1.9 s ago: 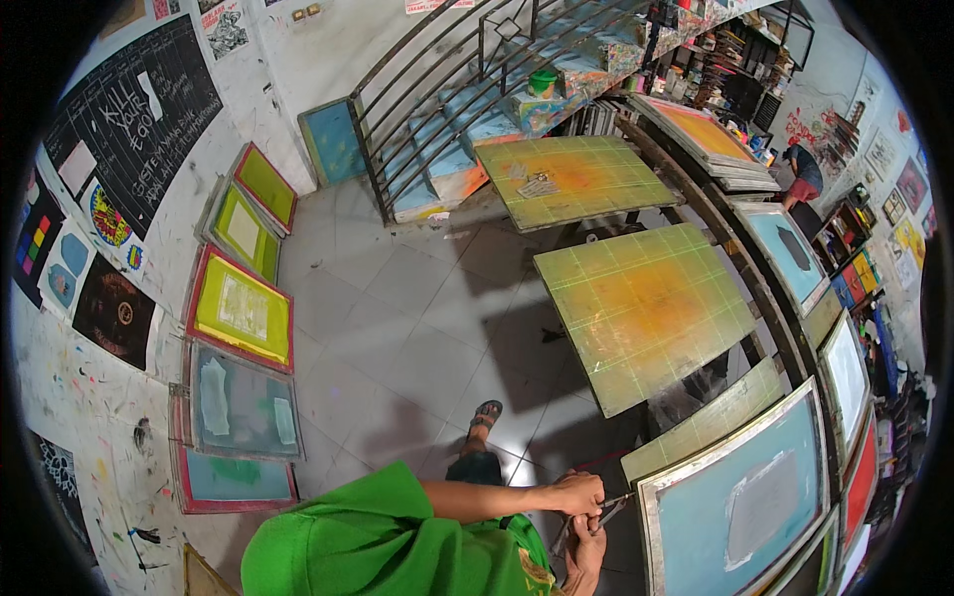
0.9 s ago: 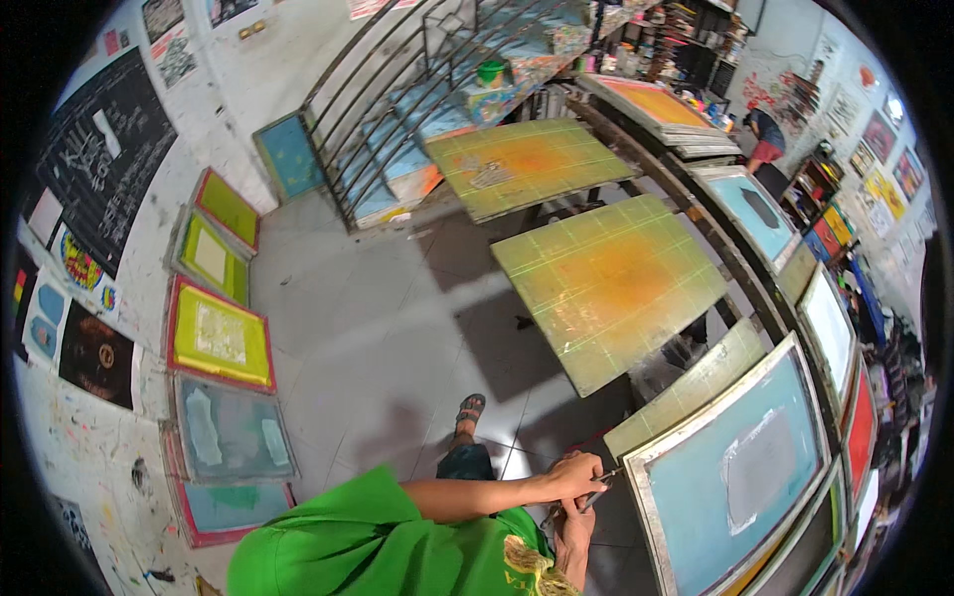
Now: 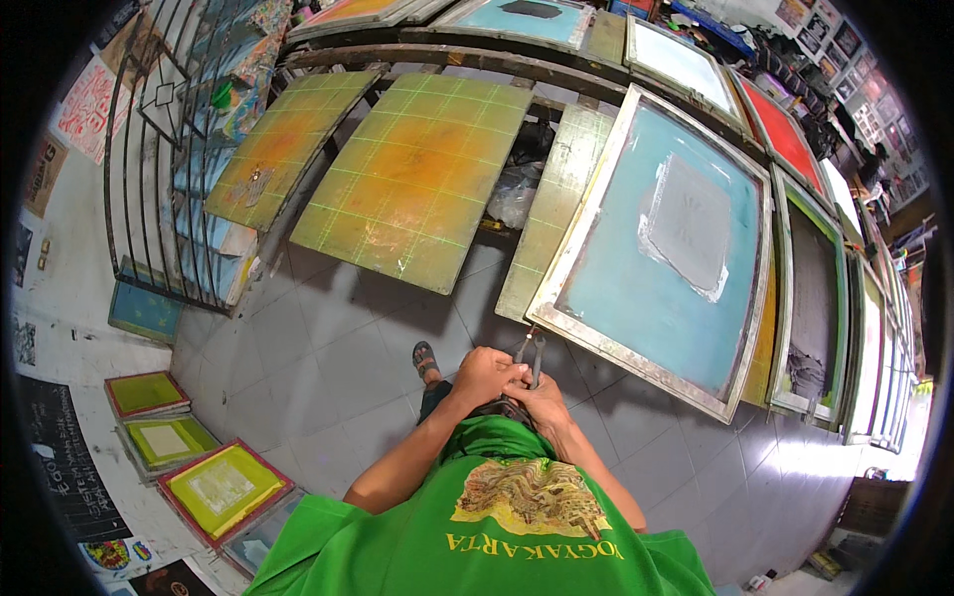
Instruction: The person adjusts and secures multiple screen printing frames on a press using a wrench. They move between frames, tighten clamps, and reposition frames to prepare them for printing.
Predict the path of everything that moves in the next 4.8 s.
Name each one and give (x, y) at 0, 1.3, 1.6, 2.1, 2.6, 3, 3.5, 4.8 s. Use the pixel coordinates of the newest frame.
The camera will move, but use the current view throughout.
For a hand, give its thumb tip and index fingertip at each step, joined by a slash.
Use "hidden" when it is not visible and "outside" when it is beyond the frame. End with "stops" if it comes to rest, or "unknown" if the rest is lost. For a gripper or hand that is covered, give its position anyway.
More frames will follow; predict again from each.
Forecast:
dark socket wrench: (534, 372) (535, 383) (533, 386) (528, 391) (518, 404) (553, 417) (580, 427) (658, 475)
left hand: (525, 369)/(519, 370) (537, 350)/(524, 351) (534, 348)/(520, 347) (536, 349)/(534, 354) (529, 353)/(538, 363) (459, 331)/(464, 336) (298, 220)/(297, 224) (510, 217)/(506, 209)
right hand: (504, 382)/(510, 377) (502, 387)/(530, 387) (499, 393)/(527, 393) (507, 387)/(509, 384) (519, 381)/(516, 380) (559, 394)/(555, 395) (587, 415)/(581, 416) (684, 462)/(671, 461)

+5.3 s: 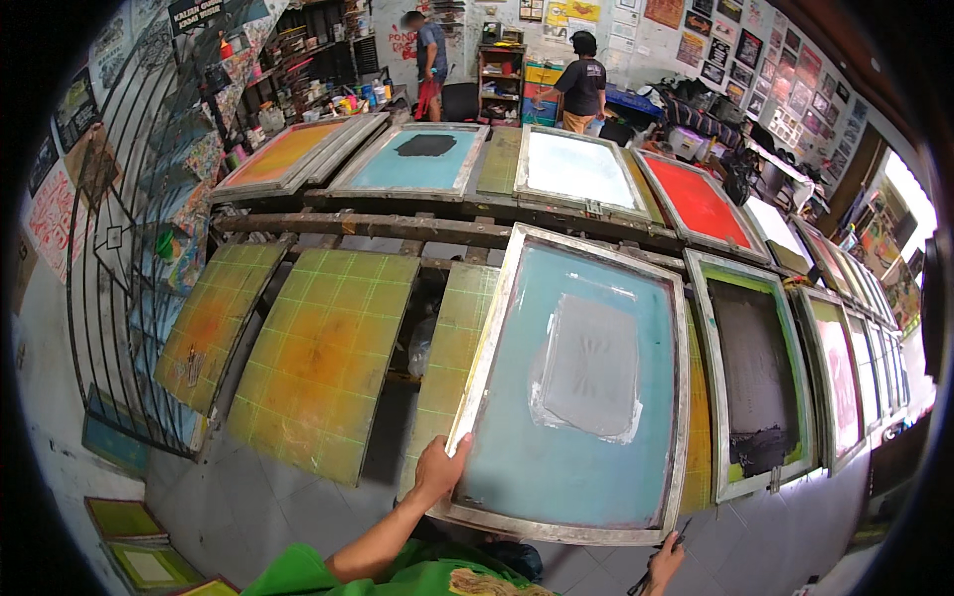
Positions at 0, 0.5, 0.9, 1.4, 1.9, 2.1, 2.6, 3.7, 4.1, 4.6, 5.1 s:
light blue screen frame with grey taped patch: (575, 387) (526, 371) (408, 354) (410, 354) (415, 343) stops
dark socket wrench: (663, 559) (634, 559) (522, 499) (510, 496) (546, 536) (595, 569) (676, 592) (785, 524) (785, 488) (786, 490) (796, 460)
silver open-end wrench: hidden hidden hidden hidden hidden hidden (664, 574) (679, 463) stops
left hand: (470, 438)/(451, 440) (379, 419)/(384, 436) (268, 380)/(277, 388) (278, 378)/(284, 398) (430, 469)/(433, 457) (564, 559)/(575, 547) (677, 556)/(677, 571) (700, 456)/(697, 442) (760, 464)/(761, 452) (753, 453)/(748, 442) (752, 453)/(749, 445)
right hand: (676, 531)/(663, 542) (643, 532)/(631, 540) (511, 499)/(520, 503) (498, 493)/(508, 498) (538, 531)/(554, 527) (587, 568)/(595, 551) outside/(689, 582) (780, 527)/(787, 517) (784, 490)/(784, 492) (787, 488)/(781, 490) (792, 465)/(791, 472)

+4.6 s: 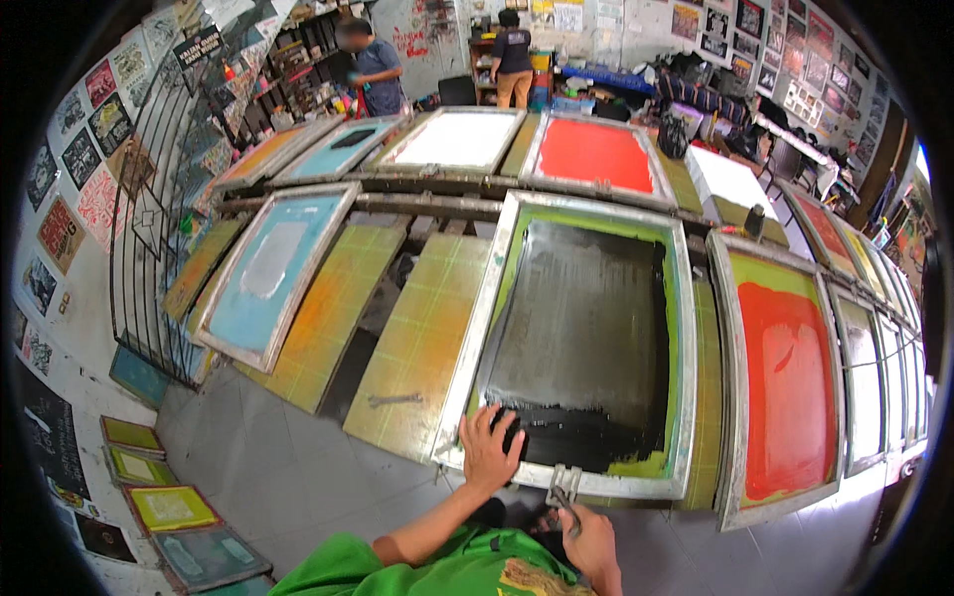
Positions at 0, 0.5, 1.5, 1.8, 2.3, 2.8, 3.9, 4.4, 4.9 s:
dark socket wrench: (568, 516) (616, 481) (602, 493) (593, 491) (600, 490) (608, 499) (571, 488) (587, 493) (582, 494)
left hand: (522, 436)/(511, 416) (521, 435)/(515, 421) (529, 437)/(515, 415) (529, 436)/(516, 414) (531, 435)/(518, 415) (532, 437)/(520, 418) (530, 440)/(525, 425) (562, 491)/(566, 478) (570, 487)/(558, 477)
right hand: (565, 513)/(565, 512) (600, 485)/(609, 497) (596, 504)/(601, 495) (590, 498)/(593, 491) (574, 488)/(574, 505) (588, 489)/(575, 505) (572, 489)/(579, 485) (583, 481)/(592, 470) (574, 493)/(580, 487)

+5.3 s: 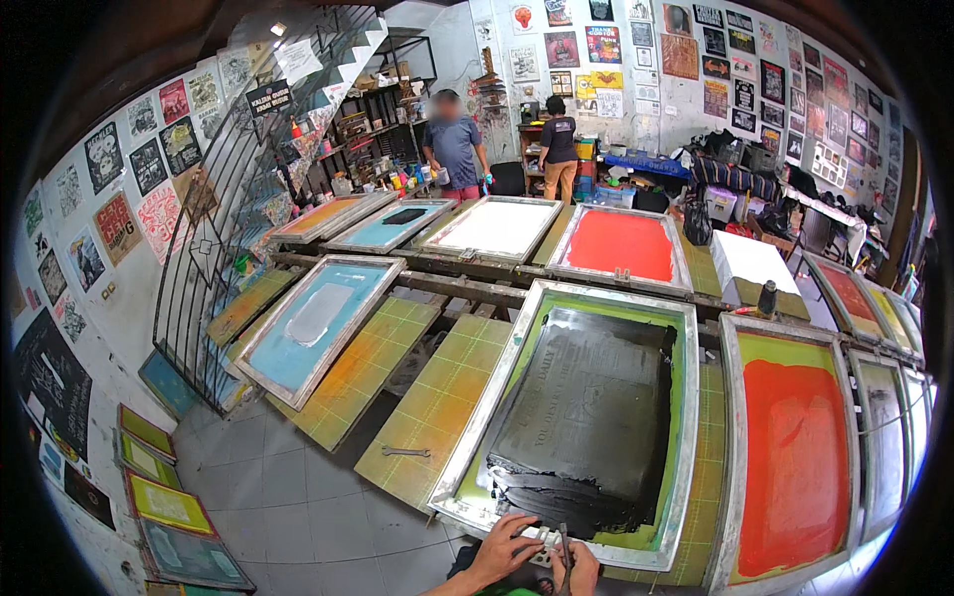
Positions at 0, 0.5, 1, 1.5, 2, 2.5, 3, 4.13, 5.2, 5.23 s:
dark socket wrench: (565, 557) (558, 561) (559, 564) (567, 560) (561, 566) (566, 566) (564, 568) (561, 570) (532, 586) (533, 589)
left hand: (539, 550)/(541, 540) (541, 549)/(541, 539) (545, 548)/(533, 541) (534, 552)/(536, 545) (537, 553)/(538, 543) (543, 547)/(533, 539) (537, 550)/(537, 540) (540, 553)/(540, 540) (513, 553)/(525, 561) (513, 552)/(525, 561)
right hand: (556, 551)/(563, 544) (549, 556)/(561, 551) (546, 557)/(561, 554) (550, 554)/(564, 553) (548, 555)/(563, 553) (551, 553)/(565, 553) (551, 555)/(563, 555) (553, 554)/(562, 554) (519, 577)/(525, 567) (520, 578)/(524, 568)

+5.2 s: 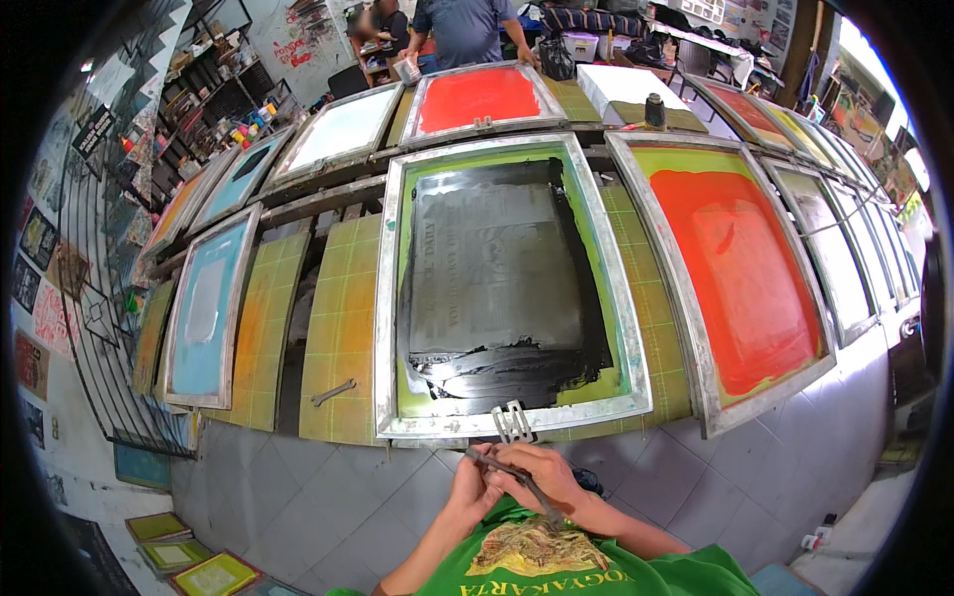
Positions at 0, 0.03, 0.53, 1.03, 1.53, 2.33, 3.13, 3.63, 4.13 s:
dark socket wrench: (516, 477) (518, 481) (502, 493) (444, 494) (466, 490) (441, 457) (440, 460) (440, 458) (439, 451)
slotted metal clamp bracket: (513, 425) (513, 425) (513, 425) (511, 420) (481, 442) (444, 412) stops
left hand: (483, 446)/(499, 449) (482, 444)/(499, 450) (471, 436)/(500, 457) (427, 431)/(442, 457) (469, 435)/(469, 460) (434, 405)/(441, 423) (430, 407)/(441, 427) (428, 405)/(437, 428) (422, 401)/(434, 422)
right hand: (497, 473)/(498, 458) (498, 474)/(498, 461) (496, 500)/(488, 469) (531, 435)/(523, 449) (494, 461)/(499, 462) (541, 427)/(551, 425) (647, 409)/(652, 411) (652, 395)/(652, 395) (499, 439)/(510, 421)

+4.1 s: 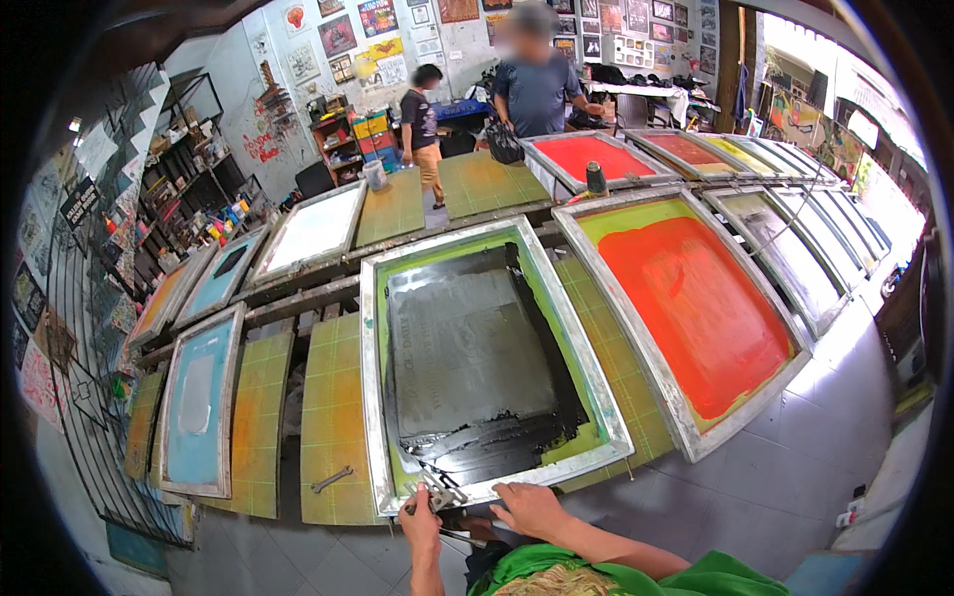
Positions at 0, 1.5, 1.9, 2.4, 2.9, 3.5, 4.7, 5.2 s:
dark socket wrench: (440, 527) (443, 530) (434, 529) (486, 540) (491, 543) (496, 548) (343, 588) hidden
slotted metal clamp bracket: (438, 489) (441, 487) (435, 500) (480, 515) (490, 512) (467, 505) outside outside
left hand: (417, 484)/(431, 501) (436, 484)/(442, 498) (426, 493)/(434, 511) (478, 512)/(491, 506) (486, 505)/(492, 515) (455, 499)/(475, 502) outside outside
right hand: (494, 508)/(502, 490) (637, 451)/(641, 454) (626, 438)/(618, 448) (495, 520)/(488, 513) (497, 548)/(484, 533) (506, 559)/(491, 534) (340, 589)/(352, 583) (406, 550)/(417, 545)

